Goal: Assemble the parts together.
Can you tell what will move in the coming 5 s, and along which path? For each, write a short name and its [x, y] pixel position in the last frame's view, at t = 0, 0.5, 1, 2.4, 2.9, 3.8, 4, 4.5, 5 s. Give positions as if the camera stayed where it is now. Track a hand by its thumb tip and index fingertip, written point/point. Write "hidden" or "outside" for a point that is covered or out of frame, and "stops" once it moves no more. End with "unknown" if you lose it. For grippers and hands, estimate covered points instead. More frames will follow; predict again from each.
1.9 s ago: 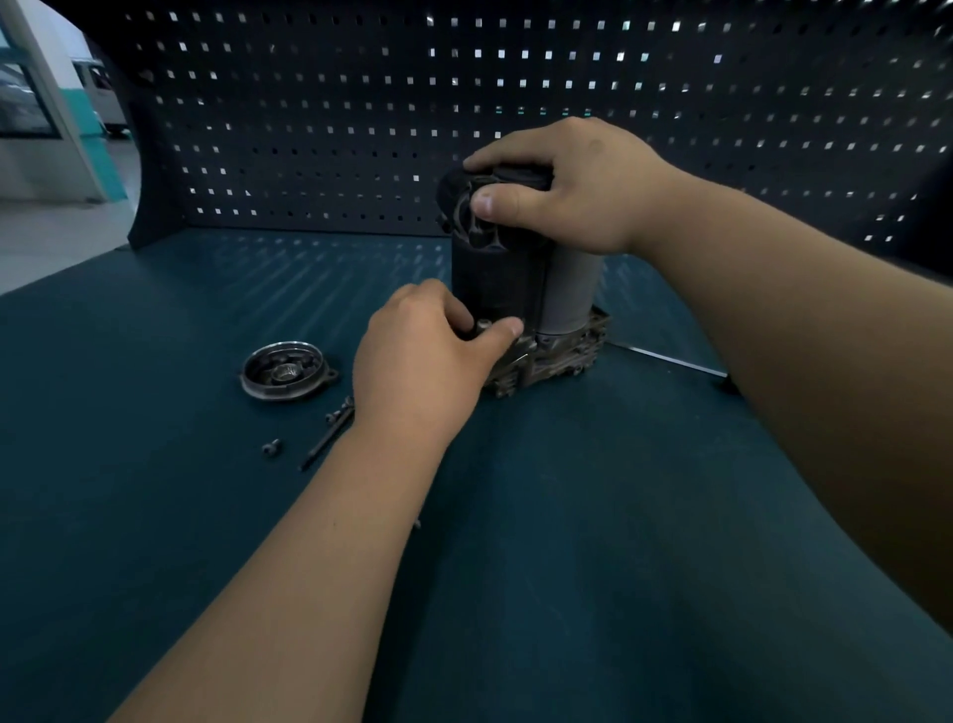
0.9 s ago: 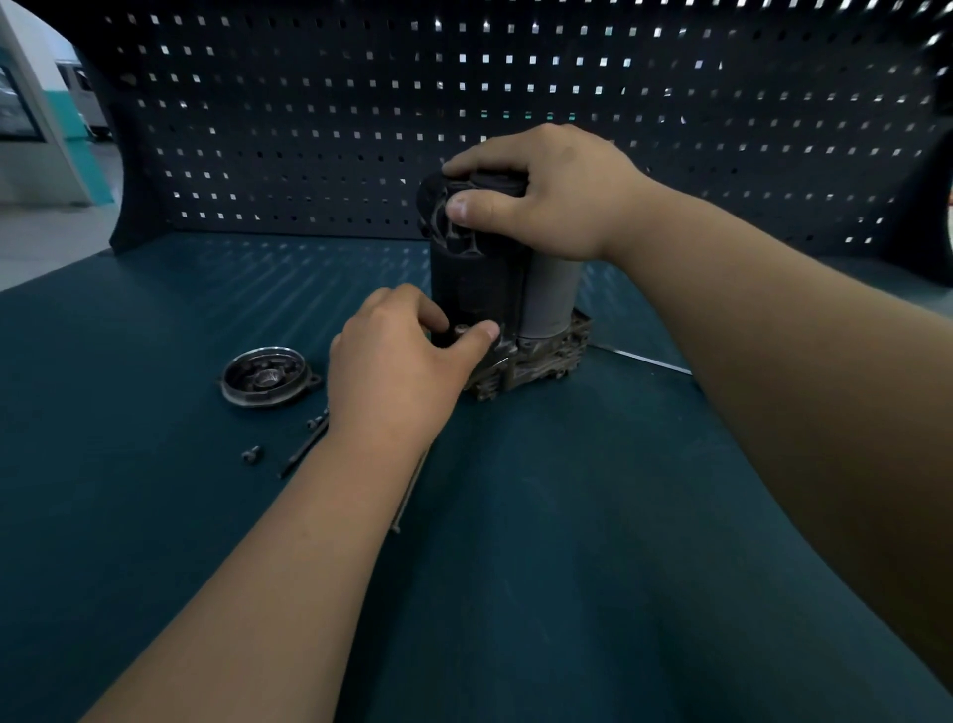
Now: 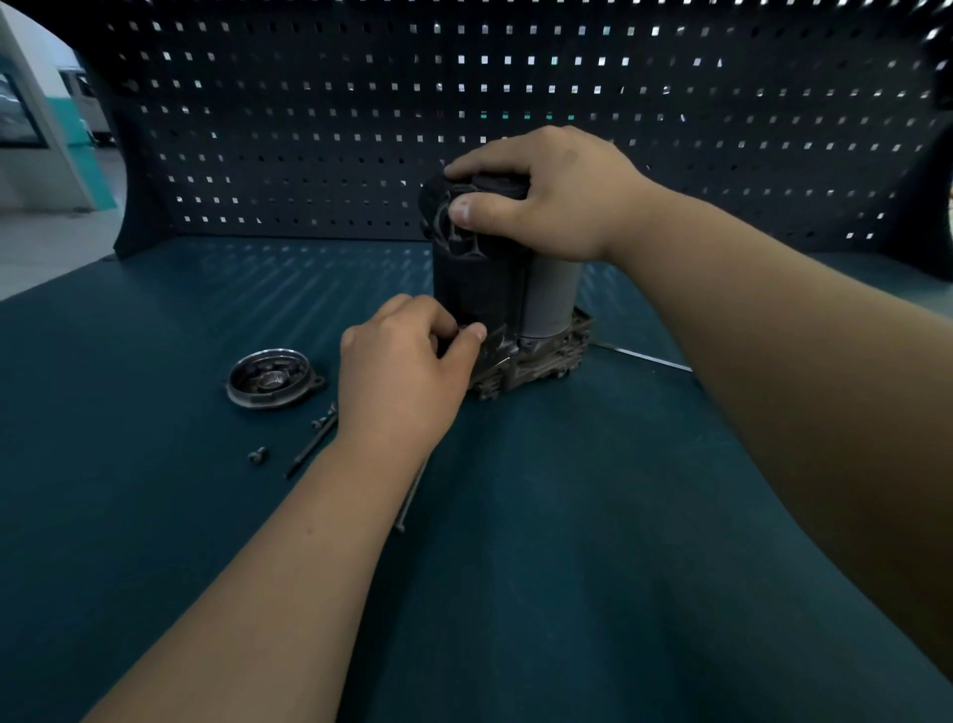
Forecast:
black and grey starter motor: [503, 291] [508, 314] [519, 282] [529, 297] [521, 296] stops
chrome socket extension bar: hidden hidden hidden hidden hidden [948, 488] [921, 470] [734, 373] [690, 361]
orange and black screwdriver: [667, 364] [667, 364] [667, 364] [667, 364] [667, 364] [667, 364] [667, 364] [746, 396] [622, 408]
left hand: [481, 318]/[456, 341] [534, 388]/[484, 306] [533, 321]/[488, 327] [616, 147]/[572, 172] [586, 165]/[546, 148] [579, 166]/[547, 173] [584, 162]/[546, 166] [581, 164]/[559, 201] [577, 164]/[559, 195]
right hand: [447, 193]/[441, 162] [487, 257]/[471, 197] [527, 194]/[560, 99] [775, 361]/[781, 374] [801, 353]/[801, 365] [916, 501]/[938, 503] [918, 493]/[924, 500] [723, 392]/[728, 398] [684, 372]/[688, 380]

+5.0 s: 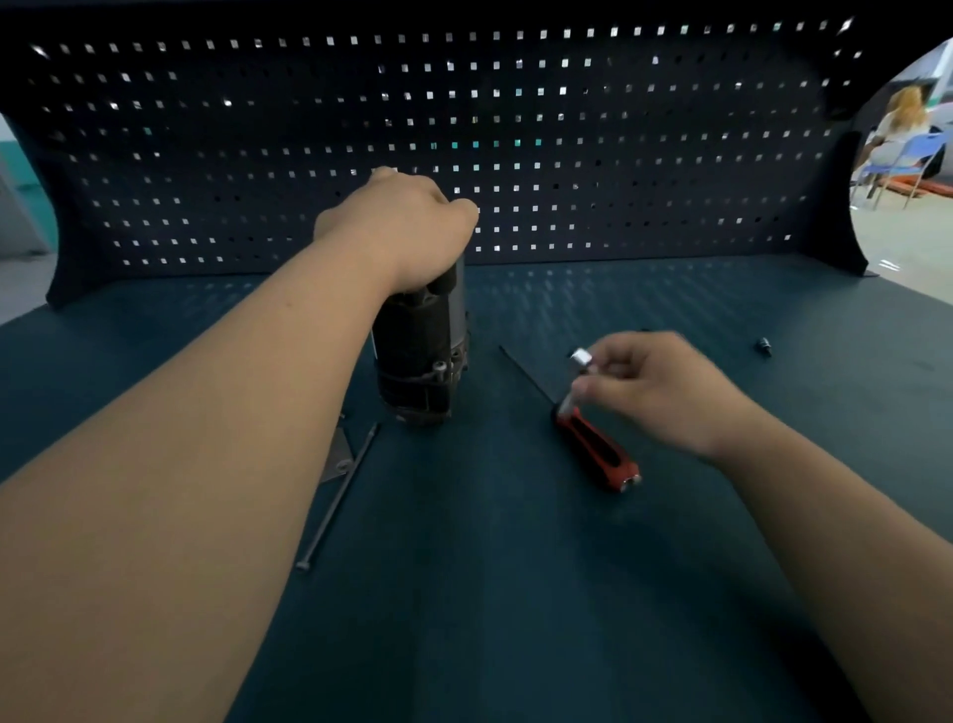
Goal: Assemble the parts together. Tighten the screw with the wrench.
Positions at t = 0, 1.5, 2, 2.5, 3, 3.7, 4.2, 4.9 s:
chrome socket extension bar: [578, 379] hidden hidden hidden [552, 199] [539, 199] [518, 196] [520, 191]
small socket bit: [764, 346] [689, 351] [637, 363] [652, 370] [495, 235] [441, 218] [438, 222] [439, 214]
left hand: [455, 203]/[450, 230] [448, 221]/[430, 217] [443, 227]/[421, 217] [442, 226]/[421, 217] [467, 241]/[429, 211] [454, 240]/[436, 268] [457, 250]/[434, 271] [465, 245]/[431, 275]
right hand: [575, 389]/[576, 396] [702, 372]/[720, 384] [656, 378]/[664, 370] [668, 384]/[679, 374] [507, 210]/[520, 246] [566, 167]/[520, 188] [540, 161]/[507, 187] [519, 157]/[497, 180]

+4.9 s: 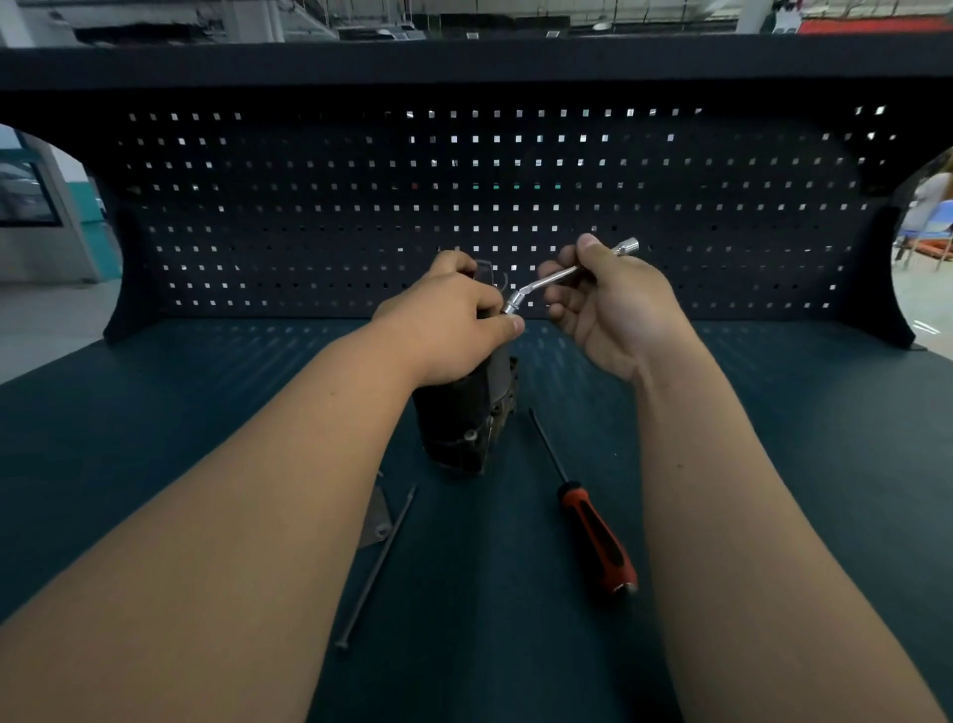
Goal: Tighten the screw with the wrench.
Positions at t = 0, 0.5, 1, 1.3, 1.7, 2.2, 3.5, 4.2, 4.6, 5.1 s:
chrome socket extension bar: [578, 268] [568, 250] [551, 261] [543, 271] [545, 271] [546, 269] [542, 272] [491, 338] [471, 349] [489, 359]
black-handled ratchet wrench: [746, 456] [746, 456] [746, 456] [746, 456] [662, 383] [662, 294] hidden hidden [351, 142] hidden
small socket bit: [514, 301] [516, 306] [497, 302] [495, 302] [496, 301] [497, 300] [494, 302] hidden hidden hidden
left hand: [521, 317]/[487, 344] [522, 322]/[494, 347] [508, 313]/[489, 337] [498, 304]/[485, 345] [499, 301]/[487, 344] [500, 298]/[490, 340] [496, 298]/[476, 332] [486, 291]/[478, 271] [480, 306]/[480, 271] [496, 322]/[471, 262]
right hand: [578, 237]/[556, 259] [564, 220]/[541, 243] [546, 238]/[517, 264] [687, 365]/[697, 369] [686, 397]/[684, 378] [630, 252]/[616, 237] [591, 229]/[586, 253] [506, 292]/[484, 289] [483, 306]/[460, 304] [479, 313]/[517, 299]

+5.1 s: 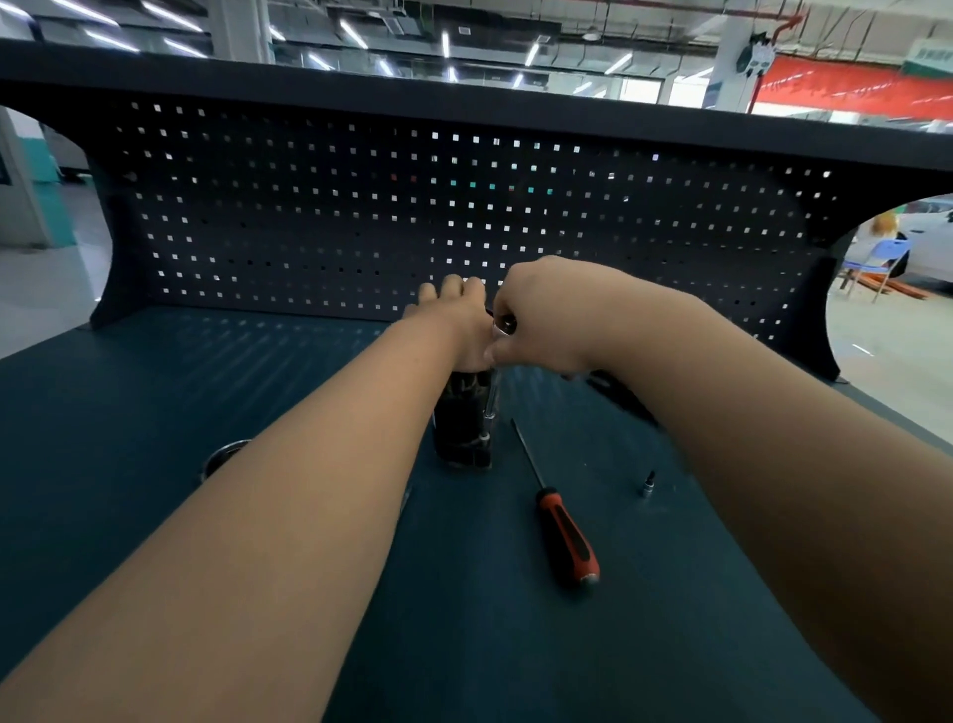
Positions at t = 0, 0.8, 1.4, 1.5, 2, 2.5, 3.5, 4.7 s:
black and grey starter motor: [466, 397] [473, 429] stops
black-handled ratchet wrench: [596, 379] [528, 367] [535, 315] [532, 314] [516, 307] [499, 366] [524, 310] [475, 376]
left hand: [493, 348]/[472, 291] [544, 376]/[530, 334] [524, 340]/[505, 358] [524, 340]/[508, 352] [512, 334]/[496, 338] [522, 330]/[501, 336] [516, 336]/[494, 350] [506, 335]/[482, 359]
right hand: [487, 349]/[519, 340] [545, 318]/[538, 335] [527, 331]/[498, 325] [527, 329]/[527, 328] [513, 323]/[513, 312] [504, 300]/[542, 319] [525, 331]/[550, 331] [484, 298]/[528, 324]

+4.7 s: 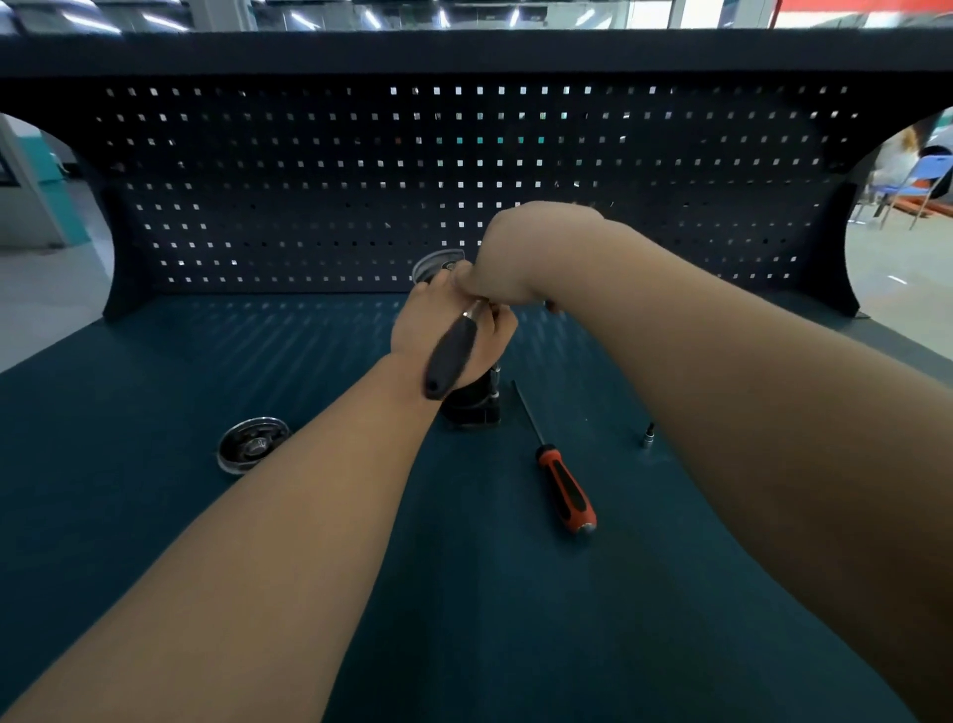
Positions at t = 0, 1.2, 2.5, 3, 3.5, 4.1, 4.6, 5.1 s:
black-handled ratchet wrench: [457, 343] [567, 313] [456, 344] [491, 278] [447, 359] [571, 322] [563, 362] [446, 352]
left hand: [494, 299]/[472, 325] [496, 304]/[482, 311] [510, 303]/[485, 321] [501, 299]/[491, 298] [500, 303]/[476, 330] [501, 306]/[481, 328] [501, 307]/[491, 323] [525, 320]/[498, 308]
right hand: [464, 263]/[509, 286] [476, 295]/[514, 291] [478, 267]/[518, 277] [495, 300]/[504, 298] [469, 282]/[511, 299] [499, 299]/[518, 287] [481, 311]/[526, 320] [488, 271]/[517, 280]

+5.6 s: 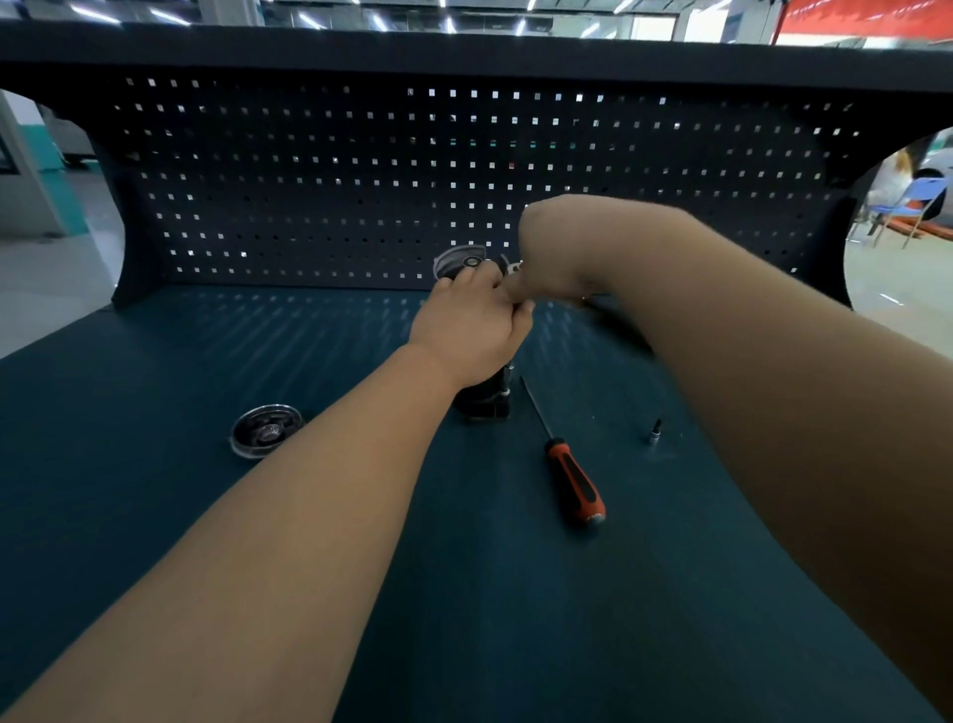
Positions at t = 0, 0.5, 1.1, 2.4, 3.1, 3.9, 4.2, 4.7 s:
black and grey starter motor: [482, 391] [490, 392] [480, 387] [481, 391] [479, 335] [498, 359] [513, 411] [512, 414]
chrome socket extension bar: hidden hidden hidden hidden [498, 316] [540, 335] [563, 345] [553, 337]
black-handled ratchet wrench: [599, 315] [480, 334] [507, 276] [491, 337] [501, 238] [555, 257] [575, 285] [565, 284]
left hand: [524, 295]/[507, 300] [538, 295]/[517, 309] [512, 295]/[493, 305] [509, 298]/[489, 311] [504, 265]/[493, 279] [563, 296]/[520, 292] [600, 338]/[553, 322] [593, 330]/[553, 320]
right hand: [509, 281]/[550, 289] [509, 268]/[554, 283] [504, 290]/[523, 286] [477, 262]/[524, 281] [492, 253]/[523, 246] [540, 278]/[553, 279] [560, 302]/[590, 316] [549, 304]/[571, 315]

